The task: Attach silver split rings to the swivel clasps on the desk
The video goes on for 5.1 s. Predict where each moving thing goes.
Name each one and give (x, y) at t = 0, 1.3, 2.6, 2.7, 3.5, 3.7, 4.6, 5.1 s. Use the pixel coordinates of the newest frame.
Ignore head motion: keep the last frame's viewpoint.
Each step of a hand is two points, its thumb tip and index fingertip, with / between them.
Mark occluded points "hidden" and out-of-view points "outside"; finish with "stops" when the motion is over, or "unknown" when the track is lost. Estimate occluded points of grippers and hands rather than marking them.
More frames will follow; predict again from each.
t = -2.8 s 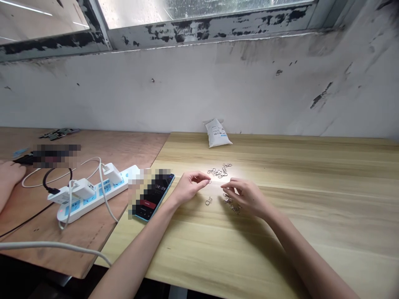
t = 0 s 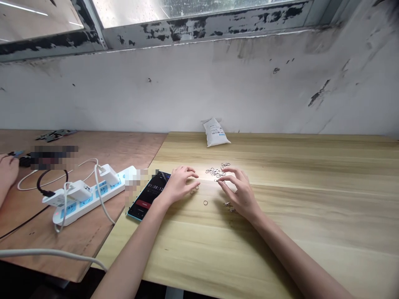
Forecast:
silver split ring: hidden hidden (204, 189) (206, 188) (207, 187) (208, 185) (208, 182) (211, 194)
silver swivel clasp: (218, 181) (218, 182) (213, 191) (212, 188) (212, 186) (213, 185) (214, 182) (217, 193)
left hand: (200, 183)/(199, 180) (203, 179)/(204, 178) (206, 188)/(203, 189) (208, 189)/(204, 190) (211, 186)/(207, 188) (212, 186)/(208, 186) (209, 180)/(207, 181) (203, 184)/(202, 178)
right hand: (221, 182)/(218, 182) (221, 182)/(220, 183) (217, 190)/(216, 192) (217, 188)/(215, 190) (216, 186)/(212, 187) (216, 187)/(211, 186) (219, 182)/(215, 185) (219, 192)/(220, 200)

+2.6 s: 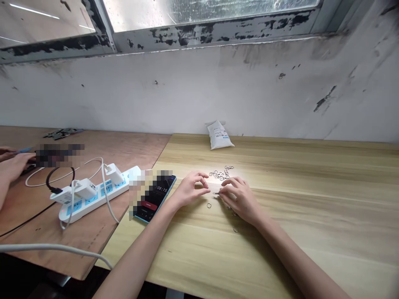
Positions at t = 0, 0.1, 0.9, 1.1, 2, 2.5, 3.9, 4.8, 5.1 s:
silver split ring: (209, 191) (212, 190) (215, 189) (216, 188) (215, 184) (218, 198) (215, 195) (214, 191) (215, 188)
silver swivel clasp: (217, 194) (217, 190) (217, 189) (218, 188) (219, 185) (222, 196) (218, 197) (218, 194) (218, 191)
left hand: (211, 190)/(207, 191) (212, 191)/(209, 192) (216, 189)/(212, 190) (217, 188)/(213, 189) (214, 183)/(212, 184) (208, 186)/(206, 181) (216, 194)/(213, 196) (216, 189)/(216, 191) (214, 187)/(215, 188)
right hand: (221, 193)/(220, 195) (221, 191)/(219, 193) (221, 189)/(217, 190) (221, 189)/(216, 189) (224, 185)/(220, 188) (224, 195)/(225, 203) (222, 198)/(222, 202) (220, 196)/(219, 198) (222, 193)/(220, 196)

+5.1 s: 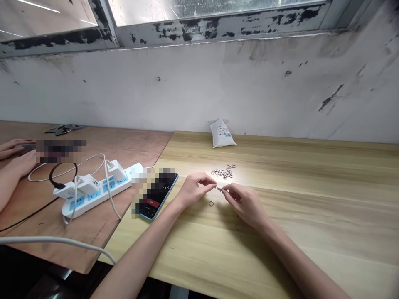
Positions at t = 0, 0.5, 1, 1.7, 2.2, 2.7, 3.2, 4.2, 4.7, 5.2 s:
silver split ring: (211, 203) (211, 203) (211, 203) (211, 203) (211, 203) (211, 203) (211, 203) (211, 203) (212, 203) (214, 195)
left hand: (217, 186)/(218, 187) (218, 187)/(216, 188) (217, 188)/(216, 190) (220, 187)/(218, 187) (221, 185)/(219, 187) (215, 189)/(215, 193) (213, 188)/(214, 194) (212, 190)/(212, 185) (213, 201)/(213, 200) (212, 198)/(213, 198)
right hand: (224, 192)/(222, 195) (228, 189)/(226, 190) (229, 187)/(224, 189) (223, 188)/(220, 190) (223, 188)/(221, 191) (224, 189)/(225, 197) (223, 186)/(225, 193) (227, 184)/(225, 193) (244, 204)/(245, 206) (241, 207)/(242, 211)

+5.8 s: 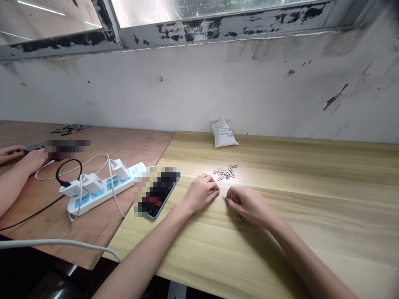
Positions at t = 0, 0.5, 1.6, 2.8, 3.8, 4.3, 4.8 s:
silver split ring: (219, 192) (221, 192) (221, 187) (222, 187) (221, 184) hidden hidden
silver swivel clasp: (224, 198) (223, 192) (223, 187) (223, 188) (222, 185) (226, 190) hidden
left hand: (220, 192)/(219, 193) (222, 194)/(222, 196) (220, 187)/(218, 186) (223, 190)/(221, 189) (222, 185)/(220, 182) (222, 187)/(221, 189) (217, 188)/(218, 184)
right hand: (229, 199)/(230, 203) (226, 192)/(225, 194) (226, 189)/(226, 190) (223, 192)/(221, 189) (225, 187)/(218, 186) (226, 186)/(224, 197) (234, 188)/(231, 190)

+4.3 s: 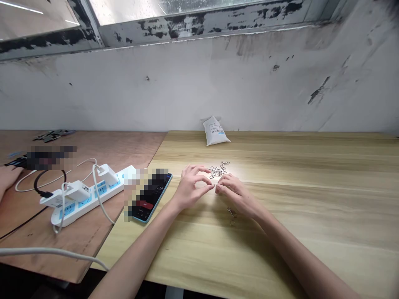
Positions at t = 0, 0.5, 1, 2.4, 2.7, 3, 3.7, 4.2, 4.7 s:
silver split ring: (232, 223) (232, 223) hidden (215, 194) (212, 186) stops
silver swivel clasp: (232, 213) (232, 213) hidden (226, 197) (220, 194) (216, 190) (213, 189) (216, 184) (214, 185)
left hand: (213, 186)/(212, 188) (208, 187)/(210, 183) (236, 223)/(233, 217) (215, 194)/(214, 194) (211, 188)/(213, 187) (210, 186)/(214, 188) (209, 184)/(214, 184) (212, 186)/(211, 187) (213, 186)/(213, 186)
right hand: (216, 185)/(215, 195) (225, 185)/(222, 188) (232, 204)/(242, 206) (232, 200)/(231, 202) (227, 196)/(222, 197) (225, 193)/(216, 191) (216, 189)/(216, 191) (219, 184)/(218, 187) (215, 188)/(212, 181)

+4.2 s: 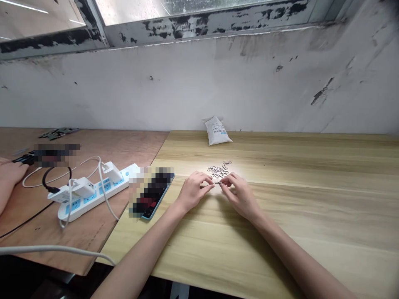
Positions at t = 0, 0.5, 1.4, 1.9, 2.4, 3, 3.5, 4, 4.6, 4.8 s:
right hand: (222, 184)/(221, 187) (218, 188)/(215, 181) (218, 186)/(212, 185) (218, 186)/(213, 187) (221, 188)/(217, 189) (222, 188)/(217, 192) (221, 186)/(220, 187) stops

